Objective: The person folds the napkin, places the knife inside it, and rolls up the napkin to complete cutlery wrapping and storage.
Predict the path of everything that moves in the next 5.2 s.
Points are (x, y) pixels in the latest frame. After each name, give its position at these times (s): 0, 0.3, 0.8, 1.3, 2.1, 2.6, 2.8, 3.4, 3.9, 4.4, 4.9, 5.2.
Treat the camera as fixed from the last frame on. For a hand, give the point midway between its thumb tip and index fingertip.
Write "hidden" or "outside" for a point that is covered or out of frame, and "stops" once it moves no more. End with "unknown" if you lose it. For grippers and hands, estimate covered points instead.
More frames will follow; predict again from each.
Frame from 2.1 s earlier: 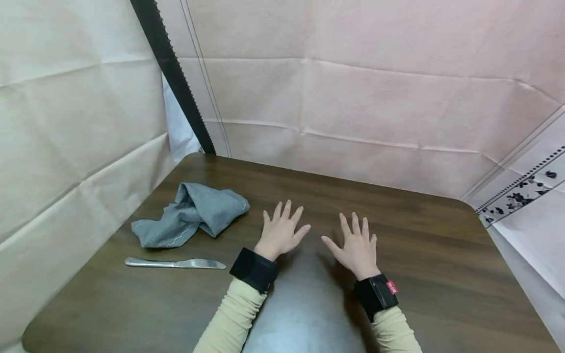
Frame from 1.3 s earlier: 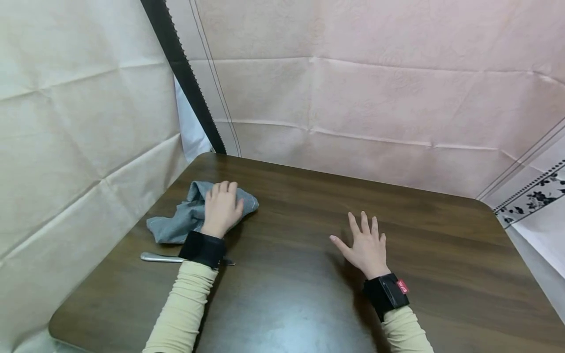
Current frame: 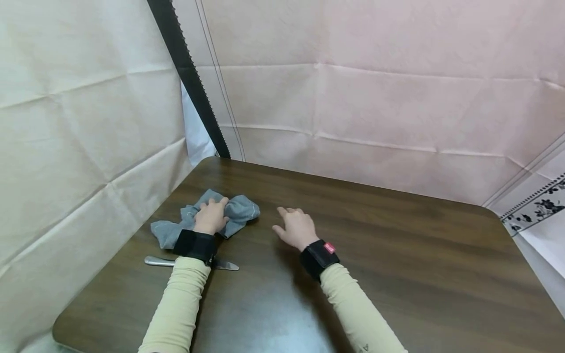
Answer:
gray cloth napkin: (206, 218) (207, 217) (226, 217) (281, 213) (344, 237) (338, 254) (336, 253) (333, 254) (336, 250) (339, 247) (341, 242) (339, 242)
left hand: (227, 208) (229, 210) (241, 204) (287, 194) (351, 216) (341, 226) (323, 228) (298, 249) (279, 243) (276, 233) (330, 269) (325, 265)
right hand: (274, 217) (246, 226) (252, 226) (298, 216) (363, 225) (373, 240) (368, 231) (362, 243) (382, 251) (389, 248) (347, 275) (347, 279)

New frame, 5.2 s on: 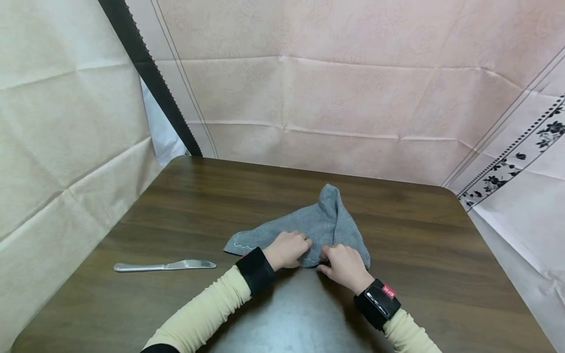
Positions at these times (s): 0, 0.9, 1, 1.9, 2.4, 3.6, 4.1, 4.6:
gray cloth napkin: (312, 231) (304, 228) (307, 229) (314, 224) (313, 218) (317, 224) (317, 241) (312, 237)
left hand: (301, 255) (278, 240) (277, 238) (277, 232) (284, 222) (287, 232) (280, 232) (283, 247)
right hand: (320, 266) (365, 270) (373, 268) (346, 259) (345, 253) (370, 259) unknown

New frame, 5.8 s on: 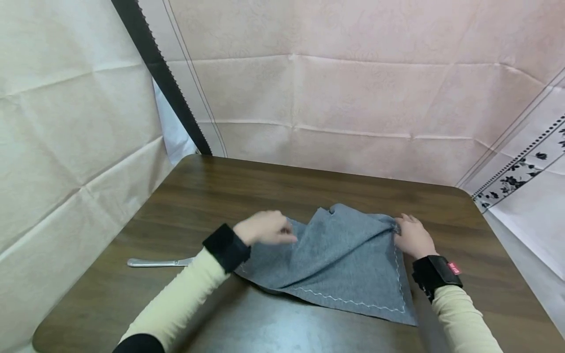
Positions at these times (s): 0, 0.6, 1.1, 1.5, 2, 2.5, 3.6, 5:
gray cloth napkin: (335, 262) (329, 262) (325, 256) (323, 256) (315, 257) (316, 261) (322, 259) (337, 255)
left hand: (288, 246) (287, 224) (284, 216) (278, 208) (261, 202) (256, 197) (271, 223) (276, 215)
right hand: (391, 229) (363, 252) (368, 266) (375, 273) (383, 281) unknown

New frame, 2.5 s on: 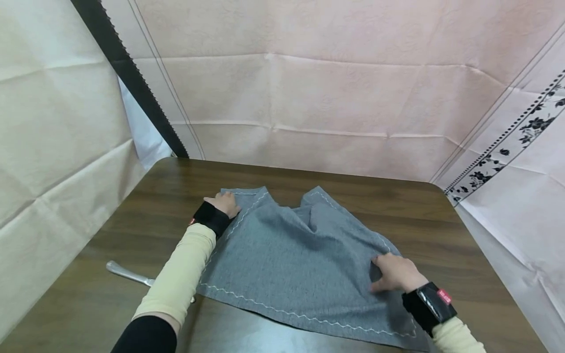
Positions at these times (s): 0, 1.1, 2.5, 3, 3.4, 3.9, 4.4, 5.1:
gray cloth napkin: (298, 263) (305, 261) (319, 255) (310, 250) stops
silver table knife: (147, 281) (144, 285) (144, 285) (144, 285) (144, 285) (138, 292) stops
left hand: (236, 200) (252, 226) (258, 217) (250, 217) (247, 223) (245, 230) (247, 231) (250, 238)

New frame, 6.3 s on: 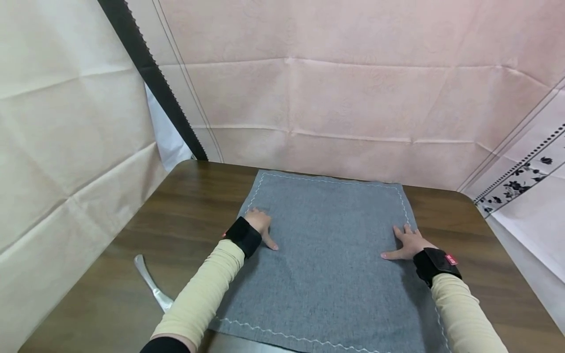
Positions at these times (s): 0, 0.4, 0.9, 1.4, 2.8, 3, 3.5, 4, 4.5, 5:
left hand: (268, 237) (263, 233) (250, 247) (258, 270) (214, 328) (213, 326) (232, 290) (246, 276) (259, 265) (258, 255)
right hand: (387, 242) (379, 249) (369, 273) (366, 289) (366, 315) (366, 315) (363, 310) (276, 292) (264, 276) (274, 269)

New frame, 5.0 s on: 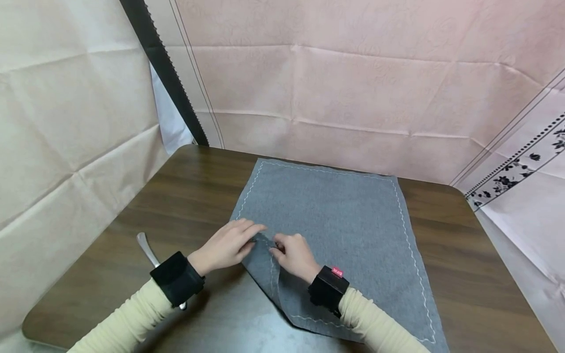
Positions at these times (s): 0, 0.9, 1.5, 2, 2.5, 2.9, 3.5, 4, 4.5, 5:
gray cloth napkin: (334, 242) (337, 242) (339, 242) (339, 242) (340, 242) (343, 240) (347, 240) (351, 238) (356, 234) (362, 229)
left hand: (258, 237) (263, 263) (272, 263) (287, 264) (293, 266) (303, 264) (314, 261) (313, 255) (316, 247) (318, 241)
right hand: (274, 250) (290, 232) (307, 222) (319, 218) (330, 213) (341, 207) (352, 202) (363, 198) (376, 190) (383, 186)

